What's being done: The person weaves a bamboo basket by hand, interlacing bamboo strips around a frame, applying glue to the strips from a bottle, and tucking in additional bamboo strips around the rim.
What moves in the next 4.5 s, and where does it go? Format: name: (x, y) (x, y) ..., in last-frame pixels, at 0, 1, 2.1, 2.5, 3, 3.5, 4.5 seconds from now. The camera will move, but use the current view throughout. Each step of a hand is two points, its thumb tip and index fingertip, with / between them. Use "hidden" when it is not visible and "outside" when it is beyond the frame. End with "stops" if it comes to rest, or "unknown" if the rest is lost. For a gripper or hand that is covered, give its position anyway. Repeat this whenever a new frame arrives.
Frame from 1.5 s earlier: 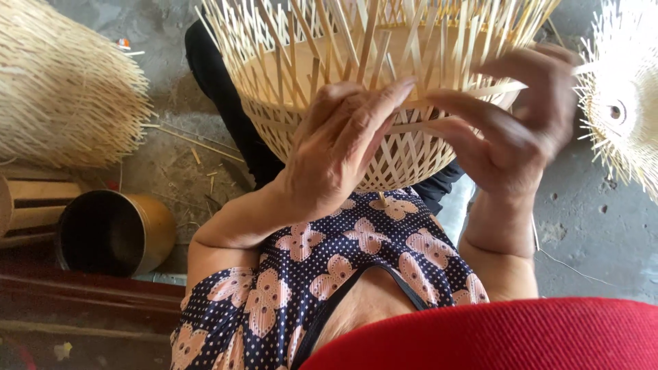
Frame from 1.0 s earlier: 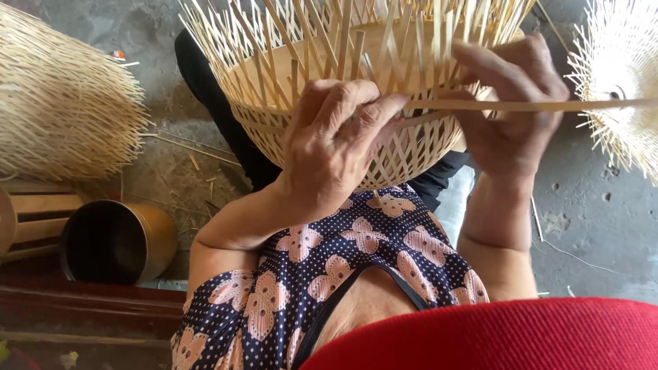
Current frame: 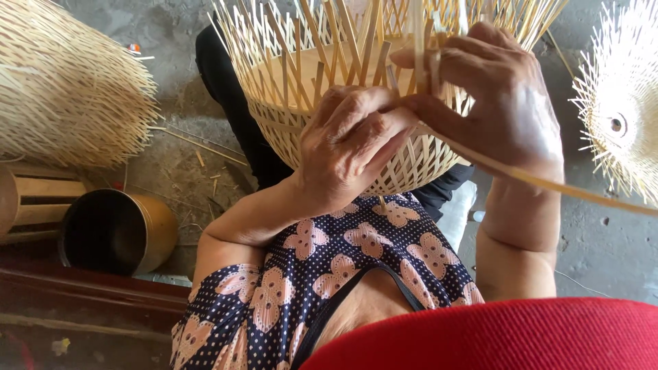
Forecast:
long bamboo weaving strip: (529, 180) (543, 159) (447, 97) (442, 94) (468, 94) (470, 93) (460, 103)
left hand: (413, 122)/(407, 113) (403, 117)/(401, 106) (381, 98)/(369, 65) (367, 136)/(338, 91) (357, 124)/(319, 65) (353, 117)/(330, 70) (388, 73)/(379, 10)
right hand: (401, 97)/(421, 91) (436, 118)/(452, 117) (461, 85)/(484, 82) (461, 83)/(491, 80) (445, 128)/(493, 69) (453, 111)/(484, 83) (427, 125)/(461, 82)

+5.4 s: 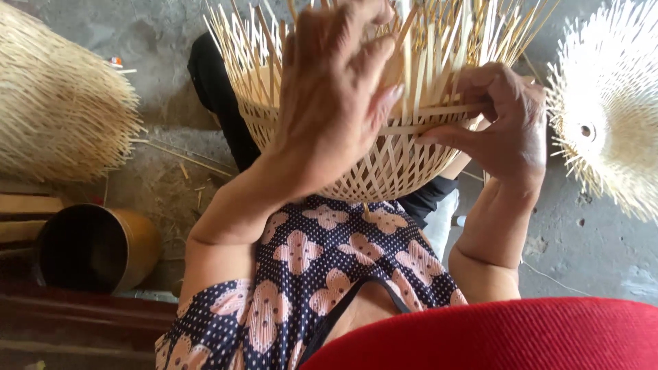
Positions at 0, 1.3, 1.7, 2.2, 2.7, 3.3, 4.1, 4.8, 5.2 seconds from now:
woven bamboo basket: (368, 84) (378, 83) (374, 81) (364, 82) (355, 84) (366, 90) (383, 97) (379, 90) (382, 88)
long bamboo weaving strip: (447, 110) (461, 105) (452, 107) (454, 107) (454, 107) (459, 114) (545, 166) (547, 130) (520, 113)
left hand: (394, 75)/(386, 46) (412, 81)/(416, 42) (343, 133)/(312, 89) (327, 143)/(280, 90) (340, 176)/(301, 113) (405, 130)/(438, 102) (433, 134)/(419, 121) (425, 122)/(420, 110) (425, 118)/(425, 108)
right hand: (423, 134)/(457, 93) (433, 135)/(484, 71) (433, 127)/(468, 85) (449, 126)/(476, 86) (443, 132)/(475, 90) (425, 133)/(466, 100) (441, 109)/(465, 88) (459, 120)/(467, 122) (460, 112)/(494, 105)

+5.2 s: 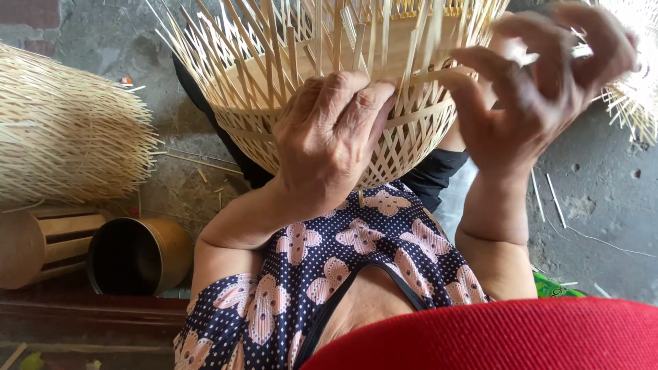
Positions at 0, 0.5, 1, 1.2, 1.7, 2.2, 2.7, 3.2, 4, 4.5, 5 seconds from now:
woven bamboo basket: (334, 70) (338, 76) (331, 77) (330, 76) (322, 76) (343, 65) (334, 68) (319, 77) (325, 68) stops
long bamboo weaving strip: (493, 66) (431, 72) (440, 69) (443, 63) (443, 87) (415, 105) (406, 92) (403, 99) (404, 90) stops
left hand: (389, 92)/(383, 81) (361, 114)/(351, 92) (311, 142)/(246, 78) (306, 133)/(242, 73) (172, 105)/(174, 84) (195, 79)/(201, 60) (314, 98)/(282, 67) (326, 82)/(272, 27) (318, 74)/(315, 76) (349, 70)/(287, 9) (335, 69)/(301, 30)
right hand: (431, 77)/(465, 62) (438, 64)/(461, 53) (440, 104)/(469, 31) (447, 106)/(478, 18) (452, 97)/(479, 47) (408, 116)/(441, 75) (405, 112)/(431, 55) (395, 122)/(422, 70) (396, 115)/(423, 62) (395, 112)/(426, 58) (390, 115)/(421, 66)

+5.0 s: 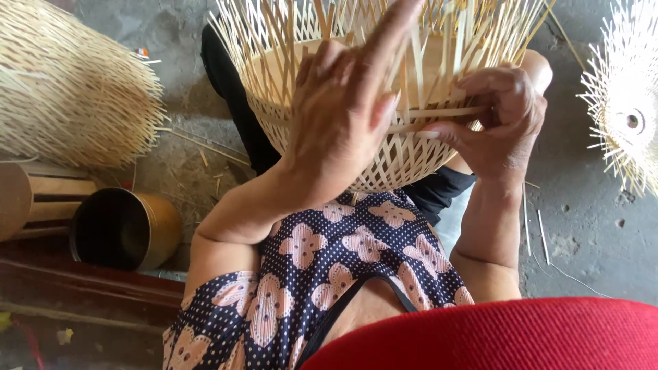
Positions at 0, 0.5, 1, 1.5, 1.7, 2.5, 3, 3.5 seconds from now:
long bamboo weaving strip: (447, 112) (445, 110) (454, 110) (446, 108) (451, 109) (514, 93) (563, 144) (565, 145)
left hand: (386, 76)/(385, 34) (411, 78)/outside (424, 89)/(417, 28) (414, 81)/(417, 31) (408, 124)/(415, 73) (414, 124)/(415, 100) (430, 119)/(416, 115) (430, 123)/(423, 113)
right hand: (427, 130)/(466, 89) (424, 129)/(465, 90) (427, 129)/(470, 85) (423, 129)/(465, 85) (428, 133)/(469, 85) (504, 106)/(514, 105) (466, 101)/(487, 73) (455, 111)/(486, 58)

